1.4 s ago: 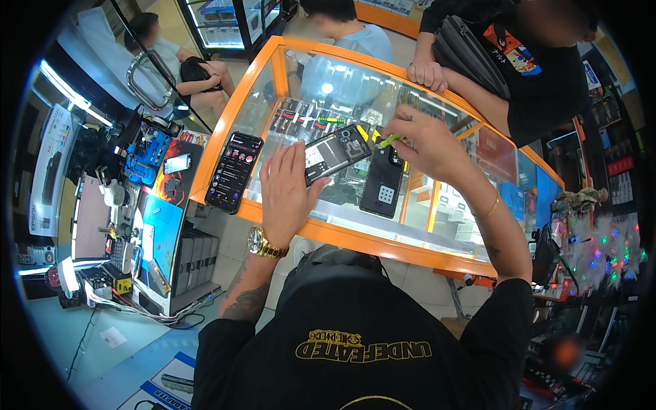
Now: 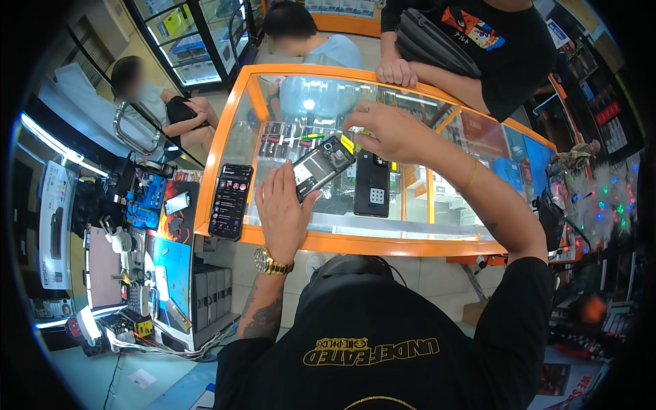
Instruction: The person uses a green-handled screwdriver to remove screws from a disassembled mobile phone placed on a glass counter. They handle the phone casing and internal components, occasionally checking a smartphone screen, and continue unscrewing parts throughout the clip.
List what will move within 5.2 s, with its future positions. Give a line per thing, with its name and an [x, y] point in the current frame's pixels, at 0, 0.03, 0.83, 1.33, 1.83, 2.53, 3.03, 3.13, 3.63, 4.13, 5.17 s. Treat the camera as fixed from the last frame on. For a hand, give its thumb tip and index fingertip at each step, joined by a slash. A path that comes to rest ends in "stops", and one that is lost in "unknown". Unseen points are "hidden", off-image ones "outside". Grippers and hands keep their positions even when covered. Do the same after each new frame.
green-handled screwdriver: [358, 132] [361, 136] [382, 133] [398, 165] [411, 159] [412, 153] [392, 171] [389, 171] [385, 172] [379, 178] [353, 140]
left hand: [317, 193]/[290, 162] [317, 192]/[290, 161] [315, 193]/[289, 162] [325, 194]/[314, 168] [375, 189]/[372, 181] [365, 170]/[365, 170] [329, 168]/[348, 179] [327, 168]/[346, 180] [326, 168]/[343, 180] [323, 174]/[338, 183] unknown
right hand: [356, 138]/[356, 131] [357, 137]/[356, 131] [375, 140]/[379, 136] [399, 163]/[400, 159] [409, 163]/[408, 157] [414, 154]/[415, 149] [401, 174]/[402, 167] [397, 174]/[399, 167] [394, 174]/[396, 168] [388, 182]/[389, 174] [350, 143]/[351, 138]

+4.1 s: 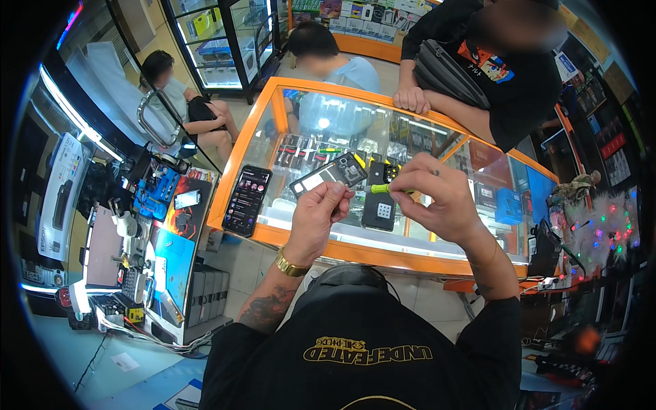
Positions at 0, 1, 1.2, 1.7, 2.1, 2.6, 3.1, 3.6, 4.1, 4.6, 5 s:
green-handled screwdriver: [387, 189] [365, 157] [365, 157] [347, 156] [349, 156] [352, 156] [422, 183] [432, 188] [432, 182] [418, 178] [408, 174]
right hand: [395, 193]/[397, 186] [362, 159]/[364, 155] [361, 160]/[361, 155] [343, 148]/[338, 141] [342, 150]/[340, 142] [349, 153]/[351, 144] [419, 183]/[419, 180] [434, 187]/[434, 184] [434, 182]/[433, 179] [429, 179]/[428, 175] [419, 175]/[417, 170]

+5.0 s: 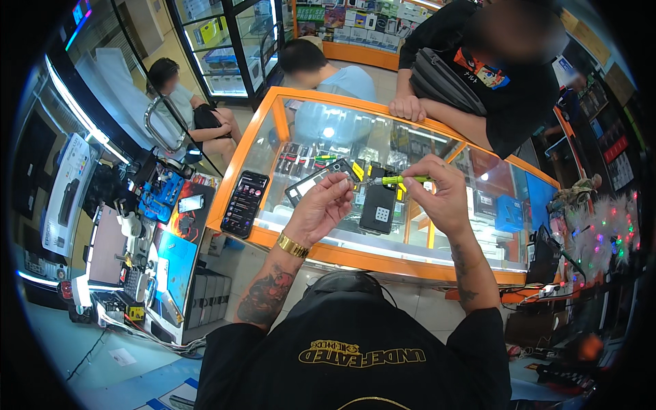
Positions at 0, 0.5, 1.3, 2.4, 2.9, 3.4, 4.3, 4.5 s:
green-handled screwdriver: [397, 179] [393, 180] [390, 184] [349, 149] [345, 152] [327, 154] hidden hidden
left hand: [341, 183]/[344, 177] [342, 187]/[350, 178] [336, 188]/[345, 183] [316, 202]/[302, 179] [318, 202]/[309, 182] [318, 204]/[309, 184] [316, 203]/[311, 193] [313, 200]/[309, 189]
right hand: [407, 180]/[406, 176] [402, 179]/[401, 175] [399, 188]/[398, 182] [348, 152]/[348, 148] [346, 152]/[346, 148] [331, 148]/[328, 146] [322, 145]/[323, 142] [326, 141]/[326, 139]

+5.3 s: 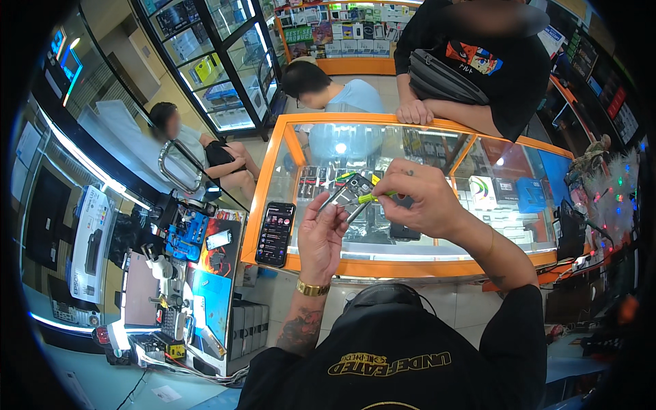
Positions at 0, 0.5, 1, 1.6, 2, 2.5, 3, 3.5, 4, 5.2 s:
green-handled screwdriver: [373, 196] [377, 193] [370, 161] [369, 162] [361, 159] [363, 162] [366, 164] [375, 166] [364, 162] [428, 199]
disassembled phone with exposed internals: [342, 201] [343, 200] [350, 201] [350, 201] [350, 200] [351, 200] [356, 203] [355, 203] [355, 205] [350, 211]
left hand: [328, 206]/[325, 194] [330, 207]/[323, 191] [360, 227]/[346, 204] [354, 226]/[347, 207] [350, 225]/[346, 207] [348, 226]/[346, 208] [348, 232]/[350, 211] [346, 227]/[346, 211] [347, 223]/[345, 211] [396, 219]/[392, 210]
right hand: [383, 199]/[379, 194] [384, 193]/[384, 188] [373, 165]/[374, 159] [371, 164]/[371, 158] [350, 152]/[351, 148] [353, 156]/[352, 151] [362, 157]/[361, 150] [362, 154]/[360, 149] [357, 157]/[356, 149] [434, 201]/[432, 194]

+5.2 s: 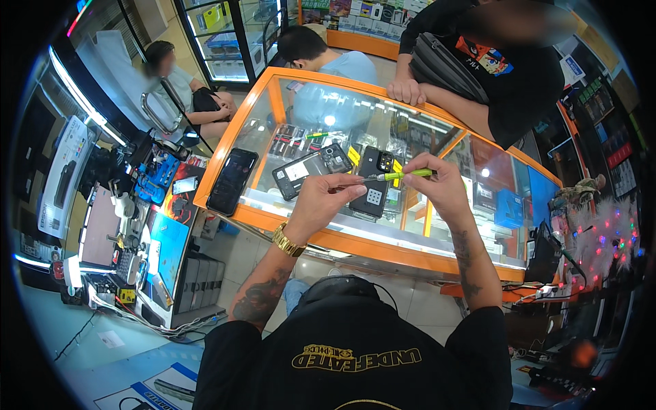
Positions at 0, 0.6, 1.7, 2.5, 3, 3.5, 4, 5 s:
green-handled screwdriver: [398, 175] [396, 184] [359, 141] [332, 133] [325, 132] [328, 132] [359, 136] [380, 181]
left hand: [359, 190]/[358, 181] [353, 197]/[351, 190] [344, 204]/[324, 174] [341, 204]/[323, 174] [338, 204]/[319, 175] [335, 204]/[318, 176] [330, 200]/[315, 180] [337, 208]/[338, 202]
right hand: [404, 179]/[403, 171] [403, 189]/[401, 182] [359, 144]/[359, 141] [327, 134]/[326, 127] [321, 138]/[321, 130] [325, 135]/[322, 130] [354, 142]/[357, 138] [382, 182]/[380, 179]

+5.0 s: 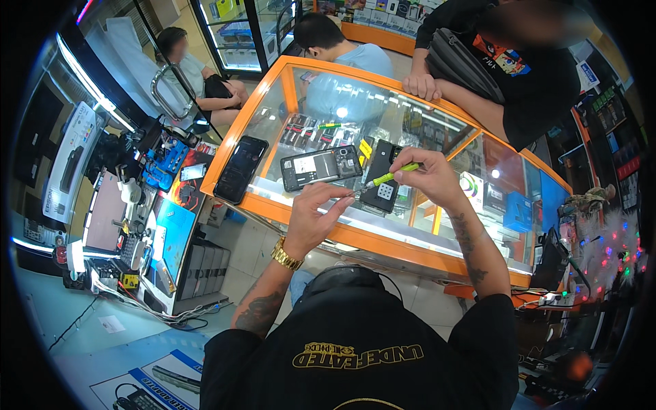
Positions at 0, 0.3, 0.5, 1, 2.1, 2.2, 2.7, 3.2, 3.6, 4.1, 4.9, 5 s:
green-handled screwdriver: [393, 175] [393, 177] [393, 178] [392, 180] [391, 151] [385, 140] [375, 138] [361, 132] [350, 123] [346, 125] [394, 143] [416, 167]
left hand: [347, 201]/[349, 195] [349, 201]/[347, 195] [349, 201]/[348, 196] [348, 202]/[347, 197] [355, 200]/[340, 170] [360, 201]/[340, 169] [363, 201]/[339, 172] [360, 201]/[338, 172] [357, 201]/[335, 171] [354, 200]/[334, 171] [352, 200]/[334, 172] [355, 200]/[343, 171]
right hand: [394, 177]/[392, 174] [395, 180]/[394, 177] [398, 182]/[397, 176] [396, 183]/[397, 179] [394, 153]/[395, 147] [387, 142]/[387, 137] [375, 137]/[378, 132] [357, 132]/[355, 122] [345, 132]/[343, 123] [341, 128]/[340, 119] [391, 143]/[394, 139] [417, 165]/[419, 161]

